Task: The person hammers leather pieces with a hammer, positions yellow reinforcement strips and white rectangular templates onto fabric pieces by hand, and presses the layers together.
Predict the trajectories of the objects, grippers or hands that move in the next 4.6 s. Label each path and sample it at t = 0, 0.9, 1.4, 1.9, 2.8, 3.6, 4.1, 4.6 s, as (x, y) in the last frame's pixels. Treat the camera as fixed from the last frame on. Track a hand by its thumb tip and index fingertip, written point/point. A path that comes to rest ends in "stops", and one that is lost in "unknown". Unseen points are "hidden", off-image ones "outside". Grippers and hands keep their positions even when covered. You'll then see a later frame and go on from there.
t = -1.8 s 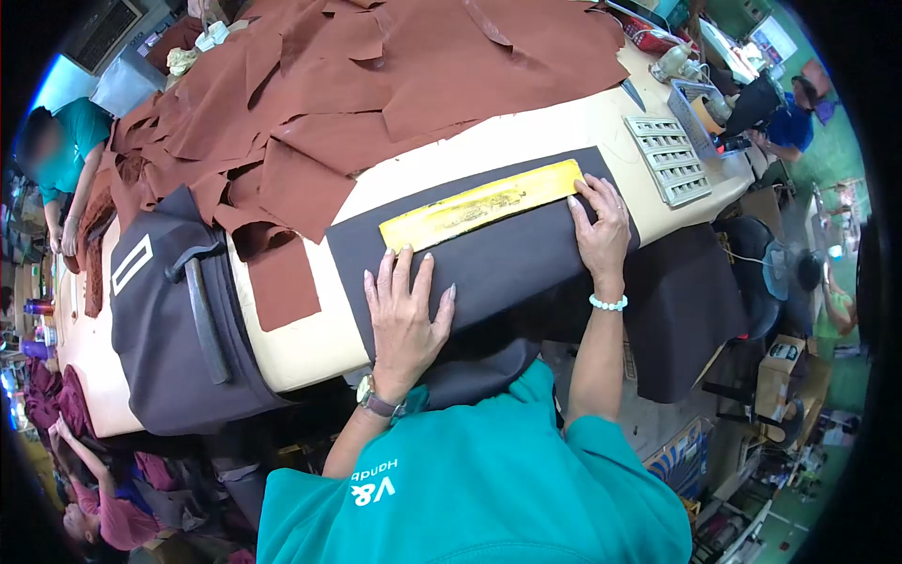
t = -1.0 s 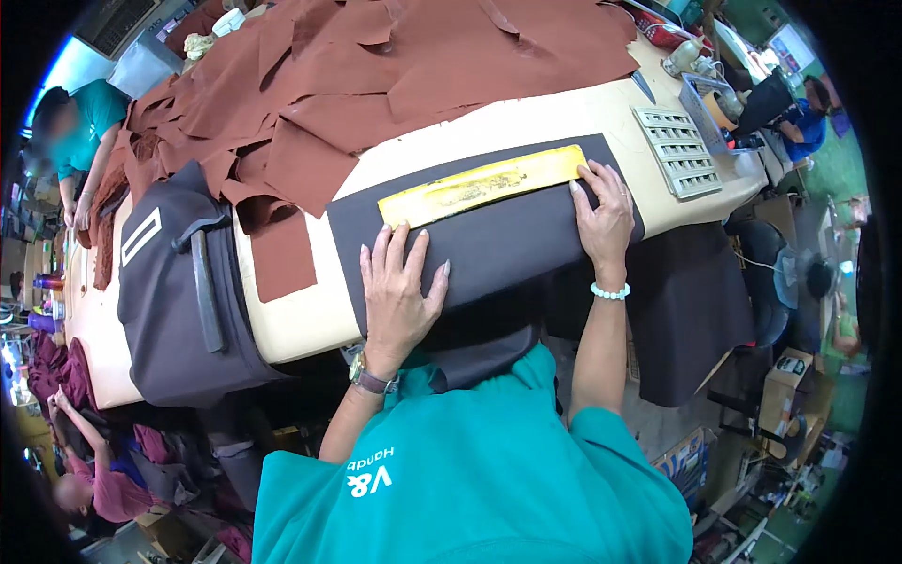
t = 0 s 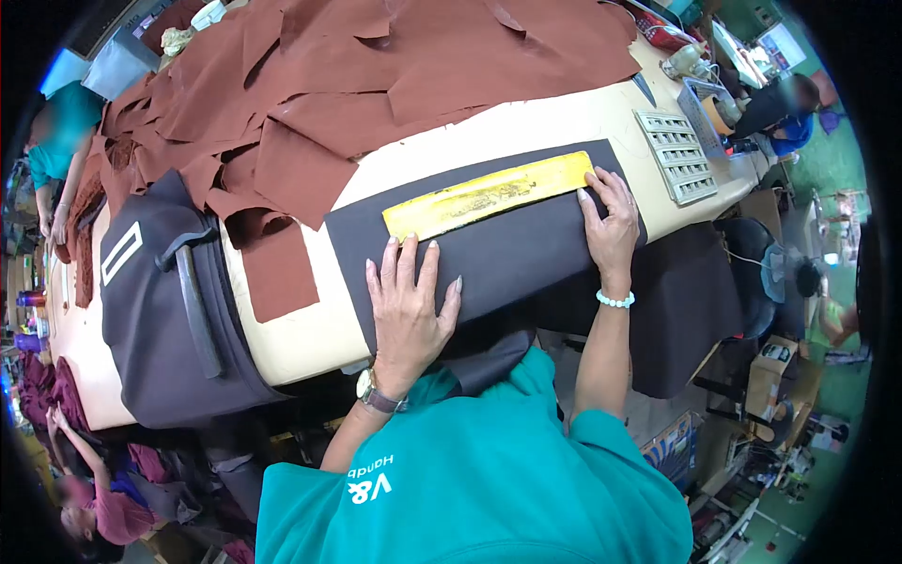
left hand: (451, 287)/(434, 246) (436, 269)/(410, 231) (437, 266)/(403, 228) (431, 269)/(400, 225) (436, 266)/(401, 225) (432, 264)/(401, 223) (458, 242)/(427, 207) (458, 240)/(429, 204)
right hand: (581, 195)/(589, 177) (575, 197)/(582, 174) (576, 199)/(581, 176) (575, 200)/(581, 177) (574, 198)/(579, 175) (573, 198)/(581, 178) (666, 150)/(673, 152) (651, 144)/(675, 150)

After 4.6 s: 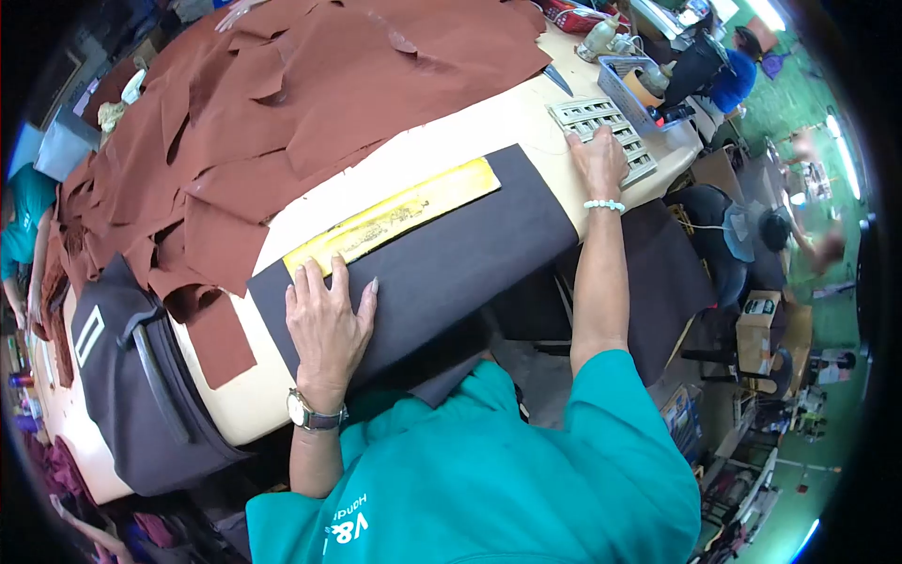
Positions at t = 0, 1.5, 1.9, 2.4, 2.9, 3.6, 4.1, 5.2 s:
white rectangular slotted template: hidden (635, 162) (606, 167) (611, 146) (614, 145) (621, 148) (617, 151) (635, 152)
stack of white templates: (603, 138) (601, 135) (573, 142) (572, 132) (568, 134) (571, 133) (569, 135) (565, 139)
left hand: (367, 286)/(333, 256) (371, 278)/(339, 254) (371, 280)/(335, 256) (369, 283)/(335, 253) (374, 266)/(343, 240) (570, 171)/(569, 142) (571, 171)/(569, 142) (584, 185)/(567, 141)
right hand: (570, 136)/(598, 135) (604, 175)/(614, 173) (569, 193)/(575, 195) (597, 178)/(596, 174) (591, 185)/(590, 184) (599, 187)/(619, 169) (595, 192)/(623, 174) (646, 191)/(663, 181)

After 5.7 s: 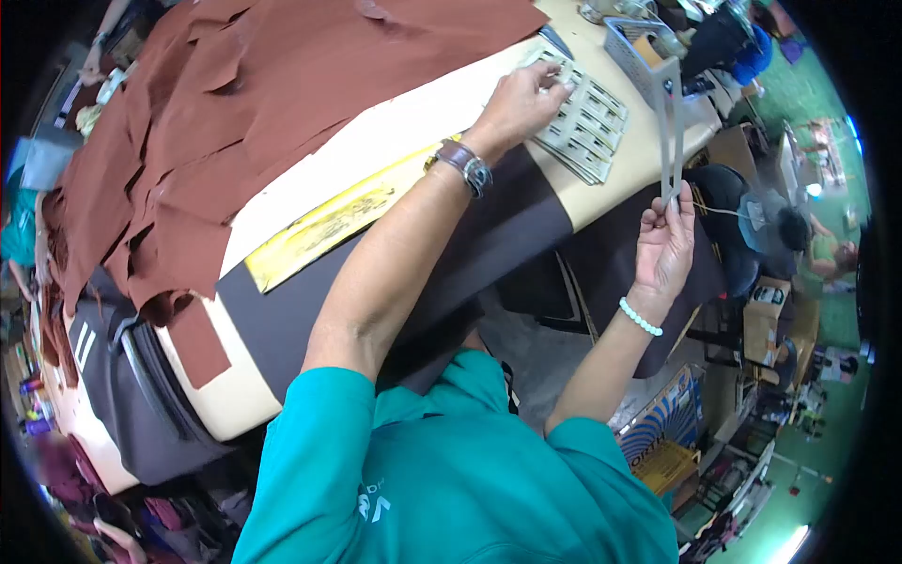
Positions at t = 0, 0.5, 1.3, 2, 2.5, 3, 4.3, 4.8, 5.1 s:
white rectangular slotted template: (669, 130) (400, 248) (372, 253) (372, 251) (370, 252) (371, 247) (362, 255) stops
left hand: (572, 88)/(555, 70) (268, 261)/(269, 226) (299, 291)/(269, 230) (302, 293)/(274, 230) (300, 289)/(280, 238) (303, 326)/(314, 287) (285, 344)/(296, 309) (295, 338)/(297, 310) (296, 338)/(296, 308)
right hand: (675, 204)/(681, 184) (467, 211)/(473, 167) (441, 211)/(447, 167) (444, 210)/(462, 169) (441, 210)/(446, 182) (302, 348)/(307, 268) (439, 215)/(462, 164) (366, 202)/(375, 165) (356, 212)/(374, 170)

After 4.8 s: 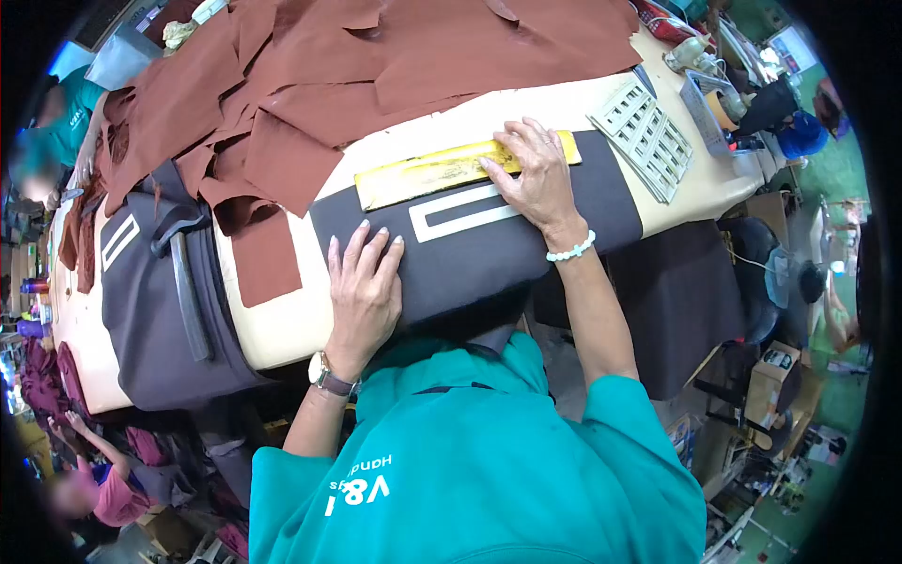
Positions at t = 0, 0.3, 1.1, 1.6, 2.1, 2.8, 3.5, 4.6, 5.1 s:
yellow strip: (465, 165) (465, 165) (465, 173) (439, 108) (448, 108) stops
dark fabric panel: (472, 262) (472, 262) (472, 262) (472, 262) (486, 236) (167, 352) (175, 298) (176, 306) (177, 294)
white rectangular slotted template: (472, 211) (472, 211) (472, 211) (472, 211) (470, 211) (78, 320) (102, 248) (103, 242) (122, 236)
hammer: (185, 282) (185, 282) (185, 282) (185, 282) (185, 282) (172, 237) (162, 186) (142, 287) (177, 257)
left hand: (386, 271)/(399, 243) (388, 271)/(399, 241) (389, 271)/(398, 241) (389, 265)/(388, 231) (356, 287)/(352, 265) (66, 372)/(56, 358) (140, 234)/(119, 230) (129, 235)/(113, 236) (99, 264)/(103, 260)
right hand: (486, 165)/(499, 137) (478, 171)/(499, 140) (467, 186)/(496, 142) (470, 108)/(487, 51) (606, 177)/(613, 189) (148, 245)/(138, 232) (164, 207)/(162, 181) (127, 292)/(122, 253) (448, 214)/(467, 165)

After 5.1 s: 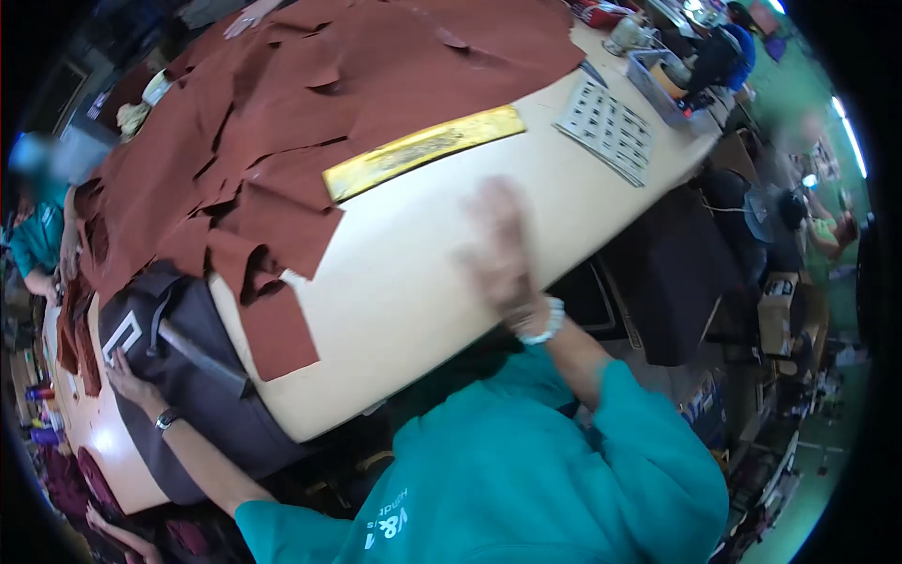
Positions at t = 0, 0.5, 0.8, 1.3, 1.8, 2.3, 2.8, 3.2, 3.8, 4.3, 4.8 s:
yellow strip: (424, 149) (424, 149) (424, 149) (424, 149) (424, 149) (424, 149) (424, 149) (425, 146) (458, 229) stops
dark fabric panel: (662, 275) (669, 270) (676, 272) (605, 127) (472, 221) (474, 255) (474, 266) (485, 278) stops
left hand: (106, 367)/(107, 361) (283, 317)/(242, 286) (461, 300)/(431, 247) (447, 110)/(466, 79) (405, 372)/(429, 346) (493, 317)/(466, 265) (500, 326)/(478, 269) unknown
right hand: (459, 253)/(467, 203) (691, 316)/(693, 323) (740, 281)/(742, 280) unknown

